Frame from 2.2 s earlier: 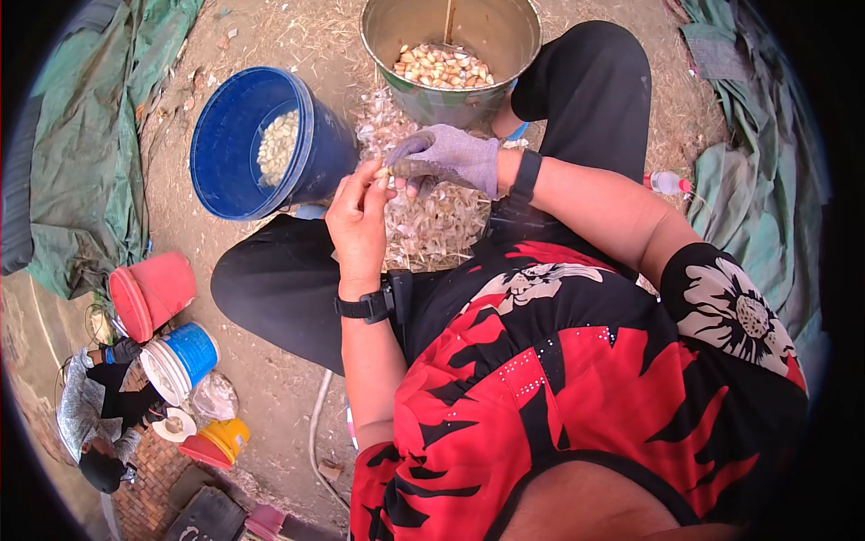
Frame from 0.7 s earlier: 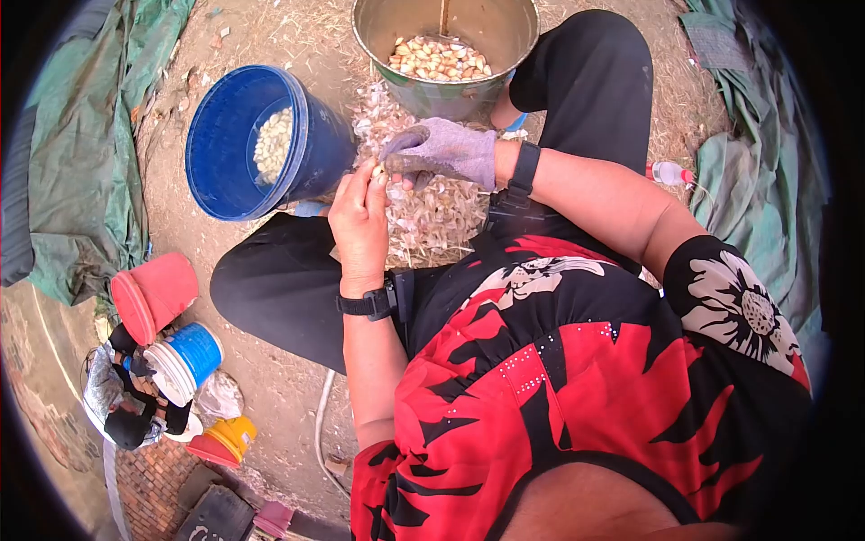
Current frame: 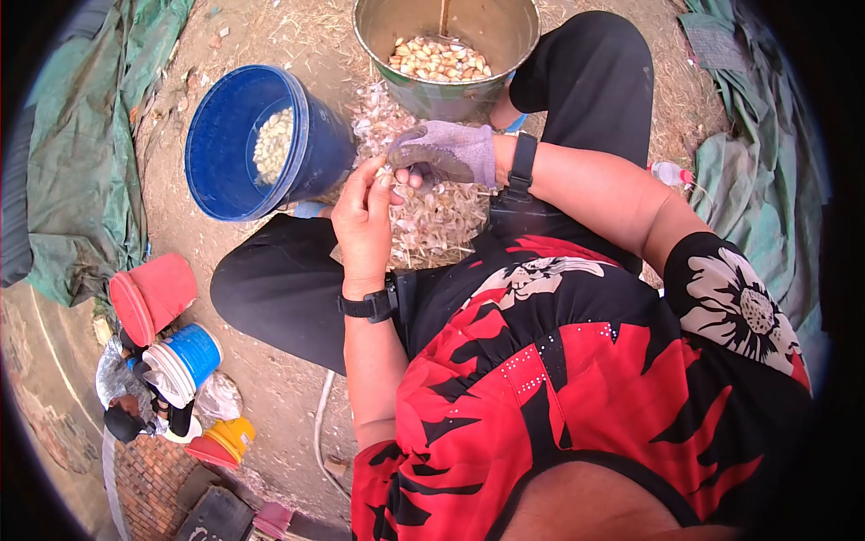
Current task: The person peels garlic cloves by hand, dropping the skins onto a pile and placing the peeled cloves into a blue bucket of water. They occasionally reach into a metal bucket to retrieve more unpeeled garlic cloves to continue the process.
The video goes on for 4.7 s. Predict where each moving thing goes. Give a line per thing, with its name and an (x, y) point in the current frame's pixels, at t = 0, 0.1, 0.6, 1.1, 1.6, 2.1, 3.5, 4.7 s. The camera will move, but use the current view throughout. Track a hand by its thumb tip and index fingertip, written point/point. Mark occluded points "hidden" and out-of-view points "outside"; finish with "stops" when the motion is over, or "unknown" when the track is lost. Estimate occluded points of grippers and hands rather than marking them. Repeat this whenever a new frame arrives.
garlic clove: (384, 173) (378, 174) (361, 168) (378, 170) (383, 173) (378, 168) (375, 162) hidden
left hand: (388, 178)/(383, 163) (381, 175)/(378, 161) (360, 172)/(353, 164) (380, 176)/(368, 164) (389, 178)/(380, 169) (378, 173)/(369, 162) (376, 168)/(377, 151) (282, 92)/(296, 86)
right hand: (397, 151)/(391, 167) (394, 147)/(390, 165) (406, 147)/(395, 163) (392, 159)/(381, 159) (396, 167)/(394, 164) (396, 151)/(388, 161) (395, 144)/(382, 155) (412, 219)/(407, 203)

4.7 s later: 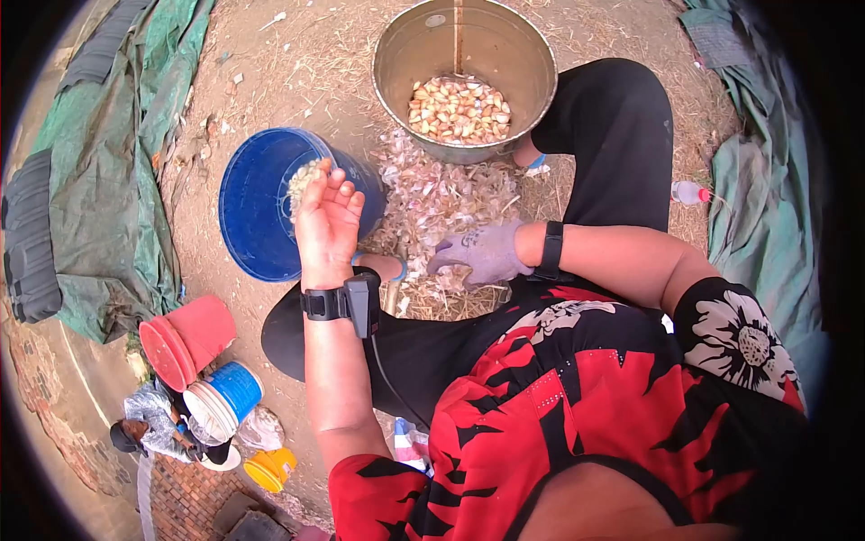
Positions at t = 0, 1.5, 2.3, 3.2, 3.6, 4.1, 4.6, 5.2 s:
handful of unpeeled garlic cloves: hidden hidden (438, 104) (412, 168) (417, 162) (417, 140) (420, 142) (425, 156)
garlic clove: hidden hidden hidden (376, 167) (341, 156) (372, 152) (379, 159) (382, 154)
left hand: (317, 172)/(329, 164) (334, 126)/(340, 120) (361, 135)/(367, 127) (367, 170)/(367, 155) (329, 160)/(340, 141) (359, 159)/(368, 148) (368, 167)/(373, 157) (378, 158)/(378, 153)
right hand: (453, 288)/(446, 269) (420, 116)/(440, 106) (424, 108)/(419, 106) (386, 143)/(375, 174) (396, 138)/(383, 163) (395, 144)/(383, 149) (394, 155)/(390, 154) (396, 152)/(390, 160)

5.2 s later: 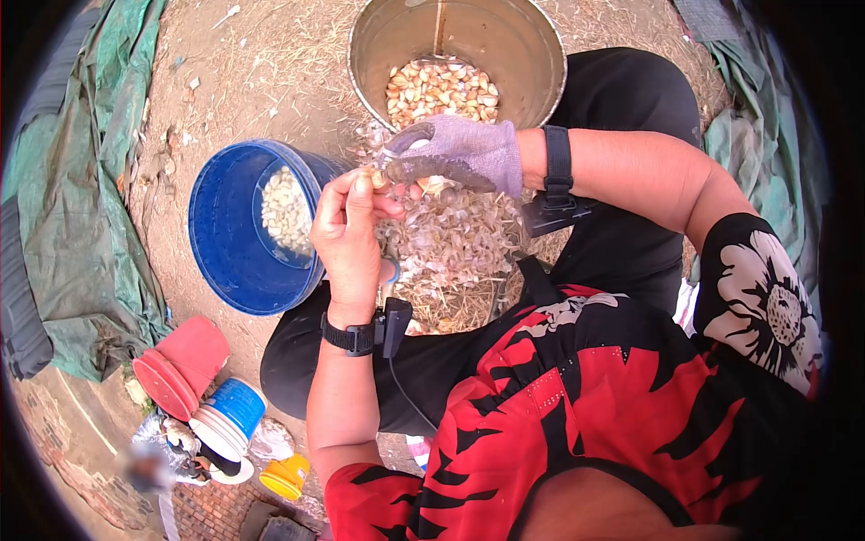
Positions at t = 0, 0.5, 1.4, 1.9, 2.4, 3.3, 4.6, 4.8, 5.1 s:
handful of unpeeled garlic cloves: (430, 176) (419, 168) (437, 183) (434, 198) (436, 185) (414, 196) (427, 185) (428, 196) (423, 206)
garlic clove: (376, 177) (342, 191) (383, 189) (359, 199) (379, 189) hidden hidden hidden hidden
left hand: (371, 183)/(369, 174) (343, 194)/(346, 177) (386, 199)/(380, 179) (358, 204)/(349, 192) (383, 197)/(373, 184) (272, 208)/(269, 192) (382, 192)/(386, 185) (382, 195)/(390, 187) (382, 206)/(391, 193)
right hand: (394, 175)/(386, 182) (393, 184)/(397, 193) (397, 175)/(396, 191) (404, 201)/(383, 201) (397, 180)/(389, 187) (384, 168)/(363, 199) (403, 154)/(388, 186) (404, 168)/(392, 200) (392, 174)/(390, 214)

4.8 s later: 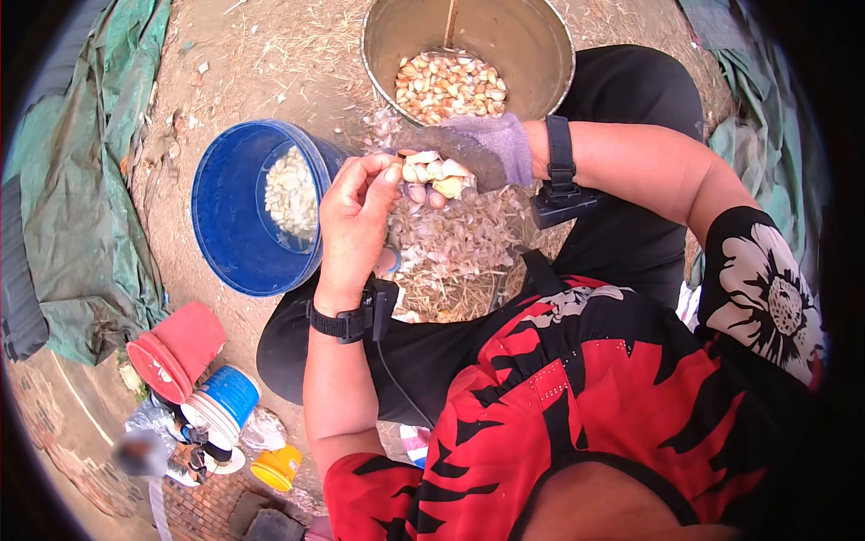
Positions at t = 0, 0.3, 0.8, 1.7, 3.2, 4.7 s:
handful of unpeeled garlic cloves: (437, 173) (432, 182) (441, 164) (437, 167) (438, 153) (439, 164)
garlic clove: hidden (394, 183) (393, 170) (388, 169) (390, 172) (383, 166)
left hand: (391, 170)/(399, 164) (391, 181)/(400, 170) (387, 168)/(397, 167) (394, 179)/(381, 169) (375, 171)/(381, 163) (386, 170)/(386, 161)
right hand: (414, 144)/(400, 177) (402, 149)/(399, 189) (405, 164)/(404, 174) (420, 155)/(399, 172) (409, 158)/(396, 166) (408, 159)/(400, 170)

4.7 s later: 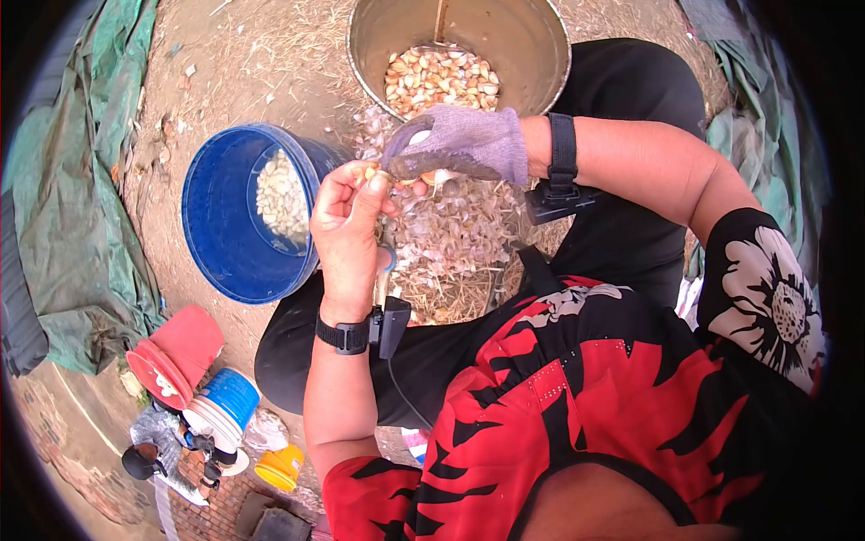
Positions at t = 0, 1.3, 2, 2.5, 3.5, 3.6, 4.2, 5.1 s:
handful of unpeeled garlic cloves: (431, 170) (436, 165) (430, 177) (435, 174) (414, 170) (416, 170) (414, 161) (503, 239)
left hand: (376, 178)/(375, 167) (352, 183)/(348, 173) (368, 189)/(364, 173) (360, 179)/(376, 167) (580, 450)/(605, 429) (599, 453)/(619, 436) (654, 508)/(668, 492) (479, 273)/(446, 241)
right hand: (399, 167)/(391, 177) (401, 163)/(399, 173) (399, 170)/(383, 176) (414, 177)/(379, 173) (395, 161)/(374, 172) (381, 151)/(367, 175) (384, 128)/(372, 159) (472, 212)/(466, 248)

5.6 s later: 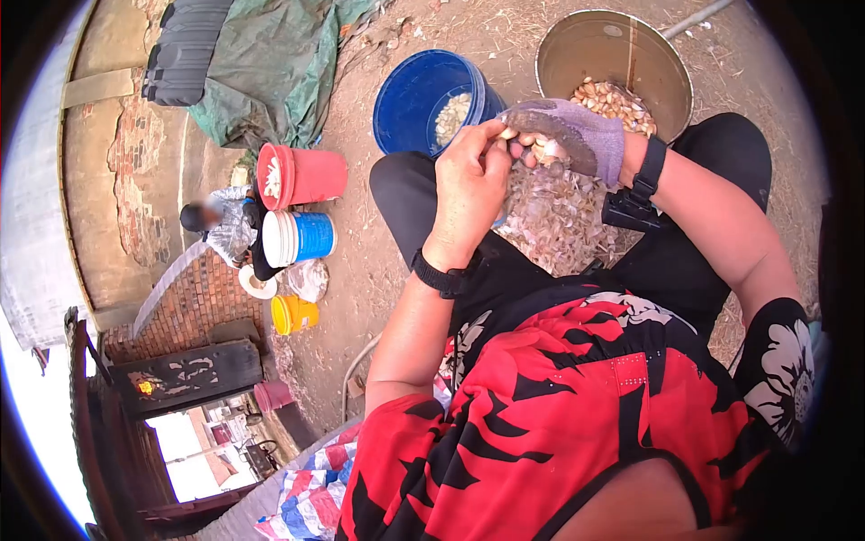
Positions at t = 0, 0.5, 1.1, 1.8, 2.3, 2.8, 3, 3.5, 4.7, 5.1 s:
handful of unpeeled garlic cloves: (538, 145) (526, 152) (517, 169) (530, 176) (530, 163) (530, 168) (530, 171) (524, 179) (532, 177) (530, 175)
garlic clove: (507, 134) (491, 132) (481, 160) (500, 167) (478, 160) (494, 166) (491, 167) (491, 174) (462, 161) (482, 167)
left hand: (504, 142)/(505, 127) (486, 136)/(488, 127) (483, 170)/(480, 153) (496, 180)/(498, 164) (471, 163)/(469, 152) (495, 176)/(490, 162) (492, 176)/(489, 163) (492, 184)/(491, 173) (455, 165)/(455, 151) (478, 172)/(475, 159)
right hand: (528, 124)/(511, 136) (527, 147)/(497, 134) (501, 152)/(491, 159) (514, 160)/(511, 170) (507, 160)/(506, 166) (507, 163)/(499, 167) (507, 159)/(502, 168) (502, 170)/(502, 175) (513, 173)/(518, 176) (512, 161)/(498, 170)

